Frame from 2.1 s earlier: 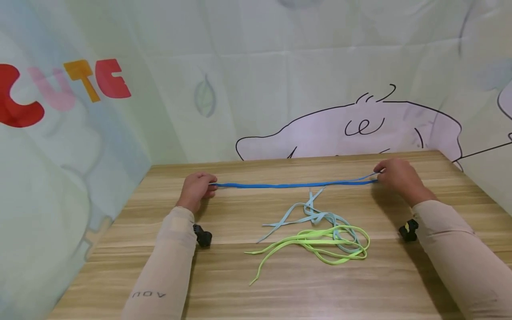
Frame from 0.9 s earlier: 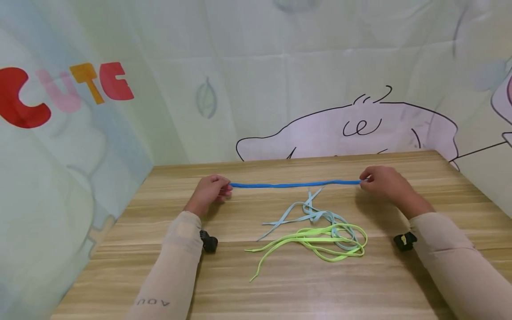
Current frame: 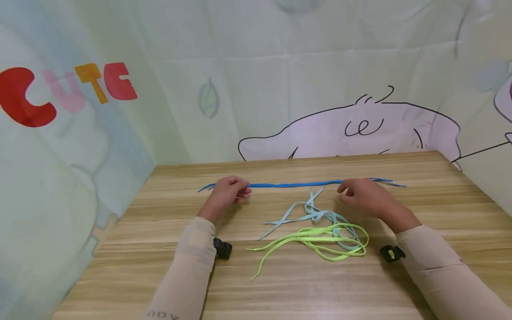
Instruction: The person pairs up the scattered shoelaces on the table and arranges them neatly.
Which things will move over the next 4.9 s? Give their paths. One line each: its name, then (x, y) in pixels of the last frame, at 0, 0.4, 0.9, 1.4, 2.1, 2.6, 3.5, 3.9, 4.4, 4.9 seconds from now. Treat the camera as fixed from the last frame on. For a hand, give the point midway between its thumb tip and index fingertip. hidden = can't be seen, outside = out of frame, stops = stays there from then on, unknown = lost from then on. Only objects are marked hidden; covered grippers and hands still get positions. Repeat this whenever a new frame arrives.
light blue shoelace: (320, 214) (320, 214) (317, 215) (314, 218) (309, 241) (314, 243) (332, 220) (334, 213) (343, 201) (347, 191)
light blue shoelace: (343, 244) (343, 244) (343, 244) (344, 250) (347, 260) (329, 246) stops
neon green shoelace: (339, 259) (339, 259) (339, 259) (339, 259) (342, 277) stops
neon green shoelace: (322, 239) (322, 239) (322, 239) (322, 240) (323, 258) stops
left hand: (239, 183) (246, 185) (255, 186) (266, 188) (278, 197) (284, 200) (297, 205) (293, 202) (282, 192) (269, 181)
right hand: (327, 195) (315, 203) (312, 207) (307, 217) (308, 243) (307, 237) (306, 201) (312, 190) (320, 178) (325, 177)

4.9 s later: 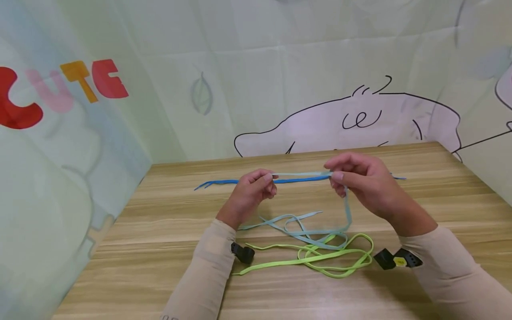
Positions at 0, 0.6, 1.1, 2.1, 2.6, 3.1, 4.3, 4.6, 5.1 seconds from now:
light blue shoelace: (344, 187) (332, 163) (329, 160) (323, 150) (319, 153) (320, 158) (318, 166) (314, 167) (311, 176)
left hand: (264, 178) (247, 167) (236, 164) (226, 163) (223, 164) (222, 168) (217, 172) (212, 175) (211, 182)
right hand: (320, 173) (332, 165) (339, 165) (358, 145) (355, 150) (362, 154) (374, 158) (376, 160) (380, 166)

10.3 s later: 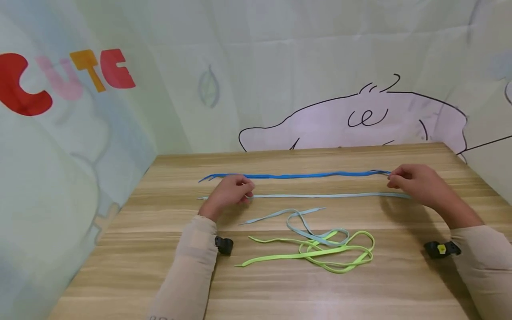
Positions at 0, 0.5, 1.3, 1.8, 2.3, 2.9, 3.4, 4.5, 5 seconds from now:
light blue shoelace: (325, 242) (325, 242) (324, 242) (324, 242) (325, 242) (330, 243) (346, 236) (344, 217) (336, 189)
left hand: (245, 187) (270, 207) (276, 216) (283, 206) (289, 196) (289, 192) (285, 186) (275, 183) (265, 179)
right hand: (376, 179) (349, 184) (321, 196) (312, 203) (298, 209) (300, 213) (304, 206) (313, 198) (320, 193)

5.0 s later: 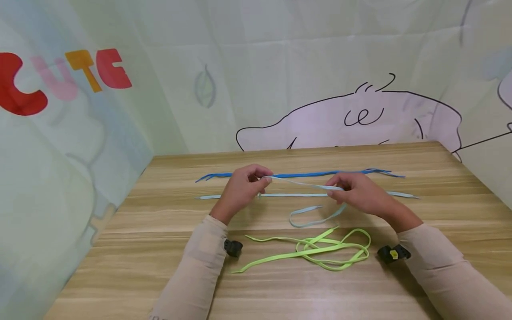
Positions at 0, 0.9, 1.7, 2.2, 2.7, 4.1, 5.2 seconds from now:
light blue shoelace: (333, 188) (312, 172) (309, 164) (307, 166) (307, 168) (304, 182) (302, 196)
left hand: (262, 178) (236, 173) (229, 173) (225, 173) (222, 175) (212, 178) (201, 190)
right hand: (317, 191) (335, 170) (353, 157) (359, 156) (365, 157) (374, 172) (379, 187)

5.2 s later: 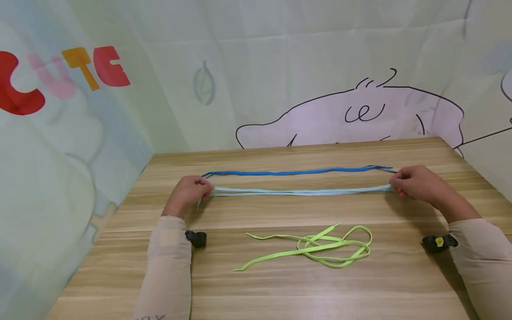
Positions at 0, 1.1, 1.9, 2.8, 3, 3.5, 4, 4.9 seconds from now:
neon green shoelace: (339, 266) (339, 266) (339, 266) (339, 266) (339, 266) (338, 265) (338, 265) (358, 229)
left hand: (201, 189) (199, 186) (217, 189) (270, 217) (278, 225) (280, 227) (281, 201) (258, 186)
right hand: (380, 184) (383, 185) (364, 187) (327, 208) (324, 213) (316, 220) (314, 220) (335, 208)

